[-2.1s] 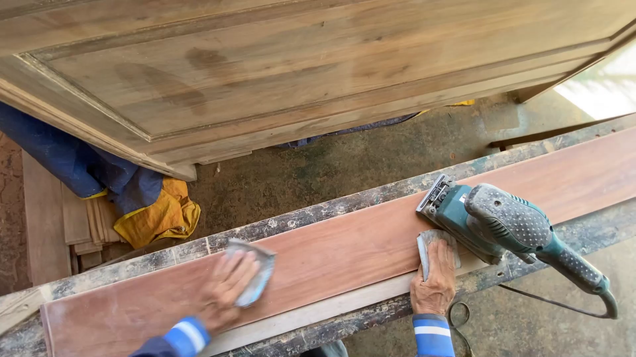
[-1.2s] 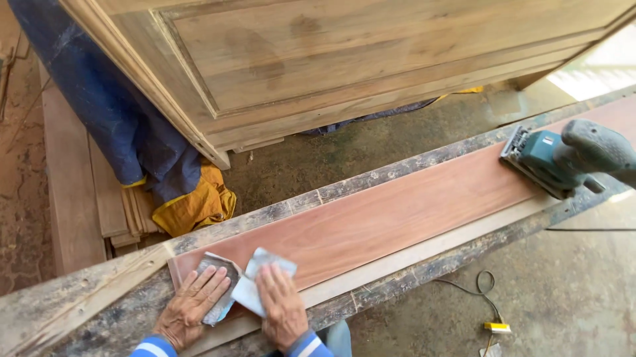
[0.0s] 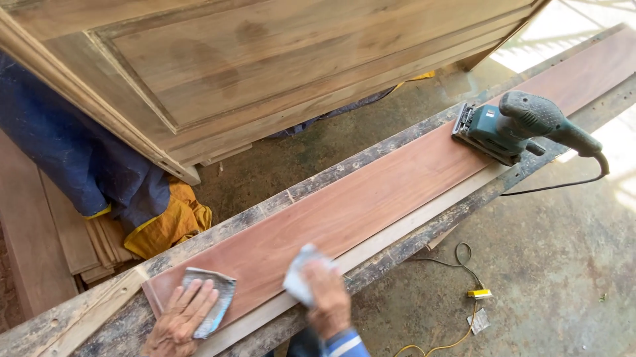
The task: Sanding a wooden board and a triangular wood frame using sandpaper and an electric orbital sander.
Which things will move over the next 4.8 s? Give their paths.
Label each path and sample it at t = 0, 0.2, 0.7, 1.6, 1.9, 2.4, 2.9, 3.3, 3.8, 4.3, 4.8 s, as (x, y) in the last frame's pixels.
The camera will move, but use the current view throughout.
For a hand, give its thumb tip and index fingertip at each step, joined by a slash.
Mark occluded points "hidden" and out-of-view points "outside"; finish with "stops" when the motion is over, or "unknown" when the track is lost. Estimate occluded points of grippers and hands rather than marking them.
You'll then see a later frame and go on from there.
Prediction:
worn gray sandpaper sheet: (210, 300) (313, 263) (274, 277) (235, 286) (254, 287) (253, 284) (347, 221) (319, 263) (196, 353) outside outside
light blue sanding pad: (306, 275) (402, 219) (315, 269) (404, 169) (281, 241) (360, 172) (437, 182) (439, 208) (330, 246) (167, 311) (256, 270)
left hand: (205, 313)/(219, 291) (303, 275)/(317, 253) (258, 292)/(282, 271) (225, 295)/(236, 291) (237, 300)/(253, 286) (241, 304)/(253, 287) (334, 233)/(349, 211) (303, 288)/(318, 255) outside/(190, 342) outside outside
right hand: (310, 285)/(310, 265) (397, 231)/(402, 212) (332, 281)/(324, 257) (398, 182)/(401, 164) (291, 261)/(284, 230) (351, 187)/(358, 164) (427, 195)/(430, 175) (426, 220)/(430, 203) (348, 268)/(322, 245) (190, 317)/(157, 316) (284, 272)/(247, 276)

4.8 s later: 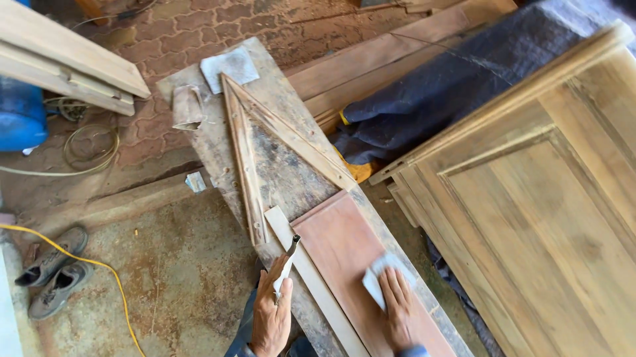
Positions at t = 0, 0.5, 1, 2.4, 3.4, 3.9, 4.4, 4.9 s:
worn gray sandpaper sheet: (286, 266) (274, 269) (276, 268) (260, 245) (343, 205) (337, 209) (282, 210) (258, 225)
light blue sanding pad: (389, 280) (375, 287) (329, 235) (331, 237) (411, 317) (387, 302) (361, 285) (331, 266)
left hand: (287, 279)/(285, 255) (273, 280)/(270, 258) (276, 281)/(276, 256) (261, 257)/(260, 237) (341, 223)/(347, 199) (349, 226)/(350, 226) (292, 223)/(291, 209) (259, 237)/(257, 221)
right hand: (393, 306)/(384, 274) (380, 301)/(369, 281) (327, 259)/(323, 233) (327, 259)/(327, 231) (401, 332)/(407, 313) unknown

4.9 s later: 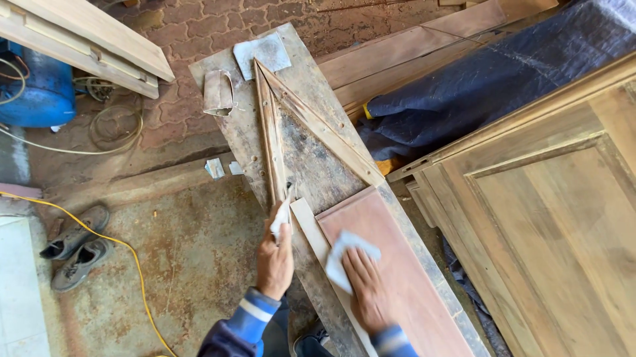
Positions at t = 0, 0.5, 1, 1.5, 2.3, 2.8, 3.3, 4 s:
worn gray sandpaper sheet: (281, 213) (288, 210) (291, 203) (299, 206) (334, 223) (377, 192) (337, 257) (334, 258)
light blue sanding pad: (351, 261) (332, 237) (328, 232) (330, 223) (385, 285) (414, 317) (444, 348) (397, 250)
left hand: (282, 225)/(280, 209) (287, 219)/(288, 197) (290, 214)/(291, 194) (298, 215)/(296, 194) (338, 240)/(337, 218) (383, 205)/(386, 190) (350, 283)/(360, 263) (334, 280)/(340, 248)
right hand: (361, 284)/(345, 253) (341, 259)/(330, 231) (337, 262)/(328, 232) (332, 250)/(327, 220) (384, 305)/(382, 279) unknown

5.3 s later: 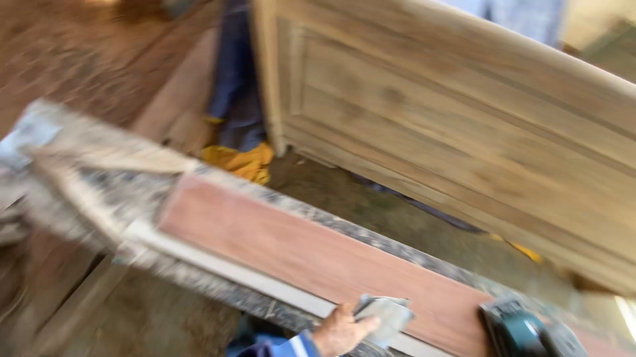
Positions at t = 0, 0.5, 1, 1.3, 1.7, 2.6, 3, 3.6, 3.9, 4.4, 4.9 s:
worn gray sandpaper sheet: (386, 317) (446, 307) (406, 266) (368, 232) (334, 204) (257, 152) (236, 143) (265, 160) (293, 182) (254, 149) (237, 140)
teal electric orbital sander: (532, 334) (470, 324) (356, 264) (337, 240) (313, 221) (252, 181) (226, 171) (261, 187) (286, 200) (246, 177) (229, 172)
left hand: (375, 319)/(376, 311) (423, 334)/(428, 306) (384, 267)/(403, 244) (346, 239)/(360, 212) (313, 213)/(321, 187) (243, 161)/(245, 135) (221, 151)/(224, 123) (250, 165)/(251, 137) (277, 187)/(280, 160) (240, 153)/(241, 131) (221, 149)/(221, 122)

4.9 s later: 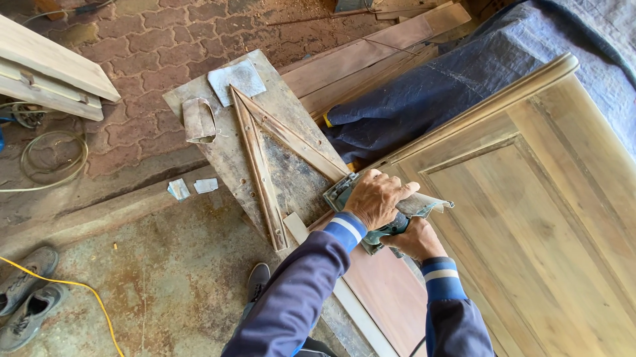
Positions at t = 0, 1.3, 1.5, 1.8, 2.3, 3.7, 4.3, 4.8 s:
worn gray sandpaper sheet: (422, 204) (460, 299) (440, 280) (412, 234) (412, 237) (384, 247) (429, 314) outside
teal electric orbital sander: (370, 211) (398, 279) (381, 266) (363, 233) (364, 238) (345, 249) (376, 305) outside
left hand: (394, 200)/(415, 181) (434, 295)/(453, 273) (417, 273)/(433, 254) (385, 230)/(405, 212) (384, 233)/(406, 212) (354, 244)/(381, 226) (402, 305)/(423, 291) outside
right hand: (382, 242)/(389, 227) (408, 320)/(416, 292) (394, 305)/(403, 279) (372, 267)/(379, 256) (373, 269)/(380, 265) (348, 278)/(364, 275) (385, 335)/(394, 331) outside

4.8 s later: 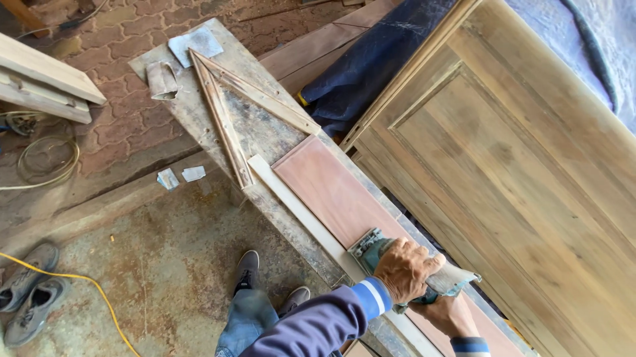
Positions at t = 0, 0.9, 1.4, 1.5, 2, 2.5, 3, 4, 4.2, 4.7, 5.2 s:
worn gray sandpaper sheet: (451, 279) (391, 214) (337, 155) (330, 146) (331, 148) (325, 136) (375, 190) (435, 228) (412, 201) (360, 135) (363, 146)
teal electric orbital sander: (395, 268) (349, 216) (302, 167) (295, 161) (295, 163) (291, 155) (331, 197) (379, 222) (363, 200) (322, 149) (322, 160)
left hand: (429, 275)/(441, 253) (369, 212)/(383, 193) (314, 159)/(328, 136) (308, 150)/(321, 127) (308, 151)/(320, 128) (303, 141)/(314, 120) (353, 192)/(364, 168) (410, 230)/(424, 205) (389, 201)/(401, 180) (339, 137)/(350, 117) (340, 149)/(350, 127)
right hand: (406, 302)/(416, 280) (360, 246)/(369, 234) (314, 192)/(327, 185) (309, 186)/(324, 178) (309, 189)/(323, 182) (303, 180)/(315, 172) (343, 227)/(352, 212) (391, 254)/(404, 234) (376, 231)/(387, 214) (334, 175)/(348, 166) (336, 187)/(346, 177)

